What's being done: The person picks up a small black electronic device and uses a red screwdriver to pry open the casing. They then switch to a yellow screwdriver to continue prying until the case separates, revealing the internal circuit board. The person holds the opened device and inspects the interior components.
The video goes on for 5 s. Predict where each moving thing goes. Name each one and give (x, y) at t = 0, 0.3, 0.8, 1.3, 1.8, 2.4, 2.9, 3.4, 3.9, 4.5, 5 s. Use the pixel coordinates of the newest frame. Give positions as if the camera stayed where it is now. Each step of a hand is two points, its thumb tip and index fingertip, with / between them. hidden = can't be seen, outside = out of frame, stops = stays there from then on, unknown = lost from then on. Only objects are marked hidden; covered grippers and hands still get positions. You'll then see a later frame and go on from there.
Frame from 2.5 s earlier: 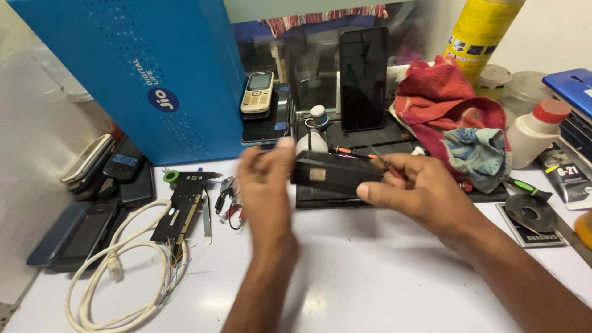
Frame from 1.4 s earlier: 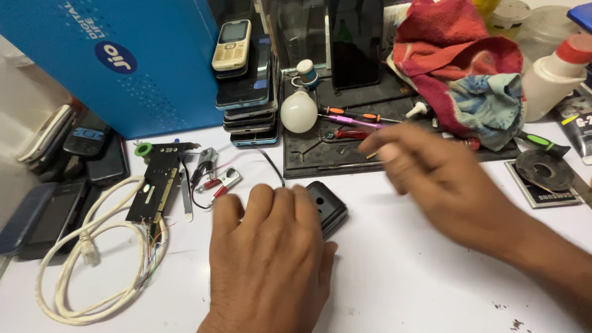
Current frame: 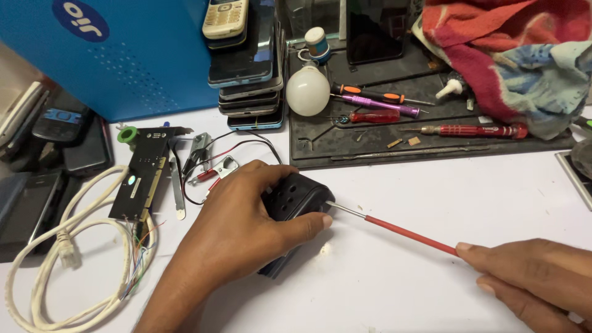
small black electronic device with circuit board: (294, 211) (296, 211) (300, 210) (301, 209) (301, 210) (302, 211) (304, 212) (306, 213) (313, 208) (315, 204) (316, 201)
long red screwdriver: (444, 248) (446, 253) (450, 265) (449, 268) (448, 278) (442, 279) (440, 280) (422, 261) (418, 250) (398, 228) (396, 224)
left hand: (318, 226)/(288, 197) (320, 228)/(289, 189) (325, 224)/(288, 176) (318, 225)/(291, 179) (324, 227)/(293, 179) (331, 230)/(295, 177) (329, 232)/(297, 177) (340, 229)/(299, 176) (343, 222)/(304, 167) (337, 217)/(296, 167) (343, 212)/(298, 164)
right hand: (485, 279)/(463, 252) (511, 277)/(480, 260) (497, 289)/(483, 268) (485, 295)/(474, 264) (493, 303)/(470, 274) (484, 306)/(467, 283) (480, 303)/(464, 285) (495, 322)/(445, 276) (492, 300)/(452, 250) (440, 248)/(436, 233) (446, 251)/(442, 229)

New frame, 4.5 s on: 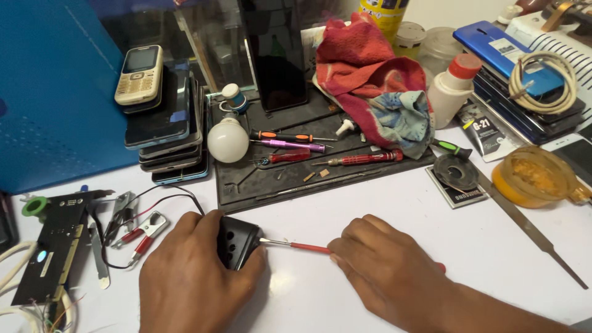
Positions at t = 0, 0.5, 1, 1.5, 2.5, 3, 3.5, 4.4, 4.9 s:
small black electronic device with circuit board: (237, 246) (236, 243) (227, 243) (234, 242) hidden hidden hidden (235, 259) (234, 254)
long red screwdriver: (327, 250) (325, 246) (342, 254) stops
yellow screwdriver: (575, 190) (575, 190) (575, 190) (575, 190) outside outside outside (330, 255) (319, 239)
left hand: (258, 254)/(217, 215) (261, 249)/(216, 213) (254, 255)/(196, 212) (257, 252)/(213, 216) unknown
right hand: (338, 264)/(332, 253) (339, 266)/(335, 248) (562, 222)/(554, 197) (586, 209)/outside outside outside outside (348, 279)/(342, 250) (337, 256)/(330, 237)

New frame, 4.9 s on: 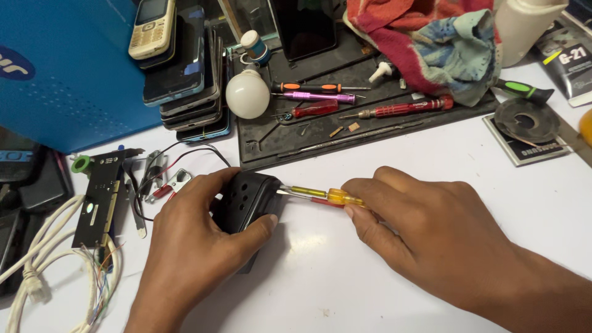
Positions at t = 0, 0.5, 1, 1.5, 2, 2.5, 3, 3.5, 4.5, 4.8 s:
yellow screwdriver: (337, 197) (335, 196) (329, 198) (321, 201) (327, 203) (313, 204) (312, 206) (316, 207) (309, 216) (328, 221)
left hand: (268, 223)/(233, 177) (265, 224)/(234, 178) (270, 223)/(235, 174) (264, 219)/(237, 173) (264, 217)/(239, 174) (264, 217)/(237, 174) (268, 209)/(237, 173) (269, 213)/(237, 173) stops
right hand: (358, 216)/(352, 196) (356, 217)/(350, 192) (341, 218)/(339, 192) (328, 216)/(319, 194) (327, 218)/(317, 197) (332, 232)/(321, 200) (333, 236)/(320, 200) (331, 231)/(321, 207) (332, 248)/(321, 219) (327, 233)/(320, 222)

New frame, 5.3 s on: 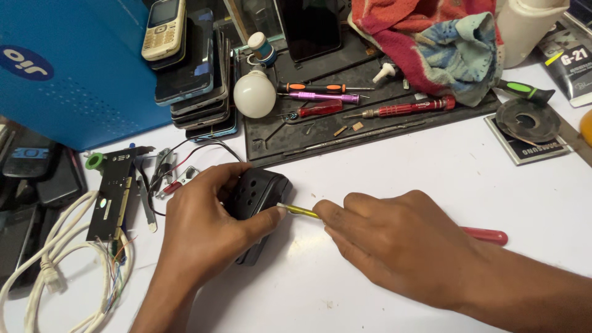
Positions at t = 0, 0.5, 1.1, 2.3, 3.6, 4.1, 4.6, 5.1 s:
small black electronic device with circuit board: (257, 204) (265, 223) stops
yellow screwdriver: (317, 215) (317, 216) (321, 219) (336, 237) (337, 257) (314, 273) (324, 260) (321, 261)
left hand: (278, 213)/(245, 170) (294, 188)/(256, 182) (296, 179)/(269, 175) (294, 180)/(269, 178) (292, 177)/(267, 178) (293, 175)/(268, 174) (288, 175)/(265, 174) (286, 176)/(263, 175)
right hand: (334, 240)/(318, 210) (339, 240)/(326, 213) (338, 244)/(331, 218) (334, 249)/(324, 235) (336, 271)/(332, 268) (340, 301)/(325, 269) (342, 286)/(329, 259) (337, 285)/(325, 259)

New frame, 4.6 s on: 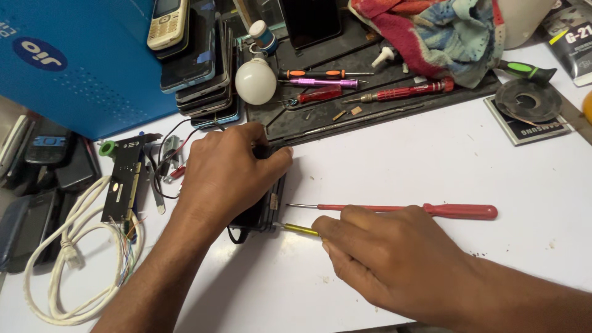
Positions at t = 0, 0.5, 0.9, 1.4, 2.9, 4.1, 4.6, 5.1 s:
small black electronic device with circuit board: (261, 199) (263, 202) (264, 202) (268, 199) (263, 201) (253, 205) stops
yellow screwdriver: (316, 232) (314, 233) (331, 236) (337, 230) (337, 192) (341, 194) (334, 198) (333, 199)
left hand: (283, 154)/(263, 154) (282, 155)/(262, 155) (286, 154)/(264, 154) (291, 152)/(267, 153) (291, 159)/(265, 157) (244, 240)/(274, 185) (248, 245)/(273, 186) (248, 242)/(271, 180)
right hand: (333, 256)/(322, 232) (328, 254)/(317, 231) (322, 241)/(322, 244) (332, 234)/(328, 228) (335, 202)/(330, 194) (347, 208)/(336, 192) (342, 214)/(329, 196) (341, 216)/(328, 196)

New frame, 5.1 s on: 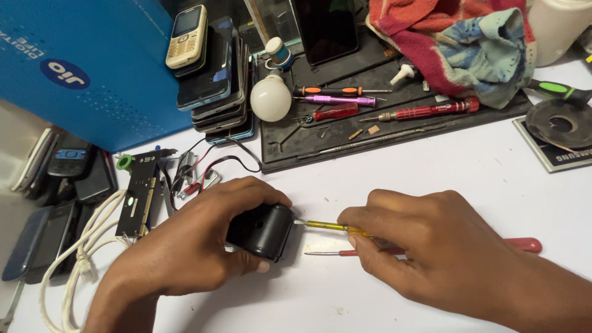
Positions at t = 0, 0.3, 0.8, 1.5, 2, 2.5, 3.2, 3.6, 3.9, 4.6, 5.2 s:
small black electronic device with circuit board: (261, 230) (261, 229) (261, 228) (261, 228) (264, 226) (273, 206) (233, 185) (214, 160) (190, 137) (167, 146) (138, 147)
black plastic case cover: hidden hidden hidden hidden hidden (296, 196) (306, 180) (314, 172) (320, 167) (335, 176) (295, 228)
yellow screwdriver: (350, 229) (351, 229) (343, 226) (367, 212) (391, 178) (436, 170) stops
left hand: (259, 272)/(285, 207) (263, 272)/(283, 205) (278, 273)/(279, 208) (272, 270)/(272, 204) (264, 270)/(266, 202) (295, 216)/(280, 160) (238, 162)/(246, 135) (199, 127)/(223, 115) (142, 105)/(200, 95) (104, 100)/(197, 95) (67, 106)/(160, 85)
right hand: (358, 250)/(344, 226) (355, 248)/(340, 227) (351, 251)/(337, 219) (356, 224)/(345, 204) (377, 202)/(365, 170) (302, 234)/(296, 148) (315, 196)/(316, 135) (329, 198)/(330, 133) (336, 198)/(341, 128) (354, 194)/(351, 134) (314, 242)/(311, 185)

